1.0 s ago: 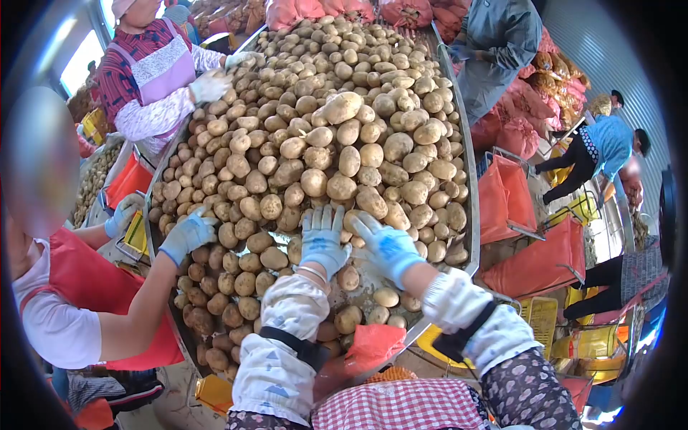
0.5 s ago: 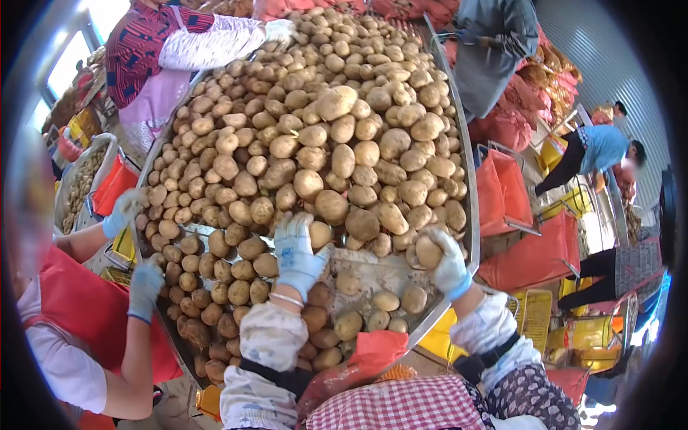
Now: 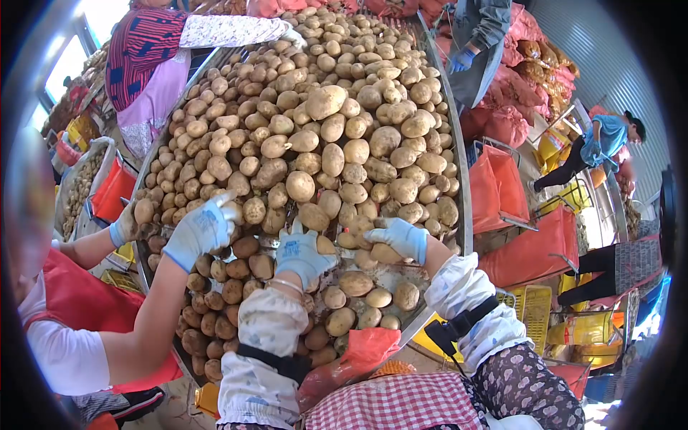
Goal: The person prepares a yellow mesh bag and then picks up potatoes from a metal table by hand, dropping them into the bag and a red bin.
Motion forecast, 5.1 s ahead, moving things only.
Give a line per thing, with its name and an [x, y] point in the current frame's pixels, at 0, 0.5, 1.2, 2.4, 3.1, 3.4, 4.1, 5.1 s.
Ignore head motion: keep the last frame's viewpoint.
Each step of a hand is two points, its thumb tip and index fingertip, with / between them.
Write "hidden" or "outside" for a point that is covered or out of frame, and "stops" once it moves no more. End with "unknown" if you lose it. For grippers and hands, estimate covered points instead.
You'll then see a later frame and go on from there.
pair of pale potatoes: [318, 231] [317, 284] [478, 301] hidden hidden hidden hidden hidden
handful of brown potatoes: [374, 242] [372, 274] [493, 309] hidden hidden hidden hidden hidden
large round brown potato: hidden hidden hidden [359, 309] [480, 317] hidden hidden hidden
oval tan potato: hidden [327, 207] [327, 207] [327, 207] [327, 207] [327, 207] [305, 275] [457, 309]
oval brown potato: hidden [404, 246] [404, 246] [404, 246] [404, 246] [404, 246] [347, 265] [457, 312]
left hand: [333, 262]/[313, 234] [269, 276]/[310, 259] [484, 311]/[477, 285] [332, 300]/[353, 293] [311, 280]/[298, 260] [314, 243]/[294, 218] [281, 266]/[307, 258] [461, 302]/[464, 292]
right hand: [366, 240]/[369, 231] [384, 260]/[353, 246] [501, 297]/[491, 279] [354, 335]/[355, 286] [478, 302]/[473, 295] [402, 257]/[399, 231] [357, 246]/[333, 240] [475, 307]/[458, 301]

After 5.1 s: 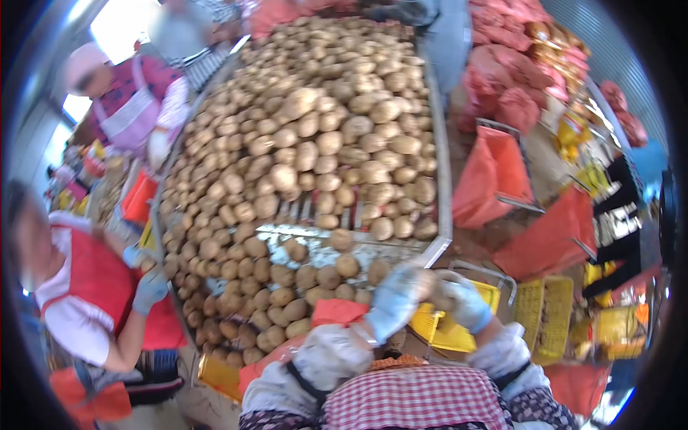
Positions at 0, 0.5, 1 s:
left hand: [422, 276]/[429, 268] [300, 285]/[283, 269] [255, 307]/[236, 288]
right hand: [446, 286]/[432, 279] [456, 276]/[453, 261] [295, 272]/[291, 263]

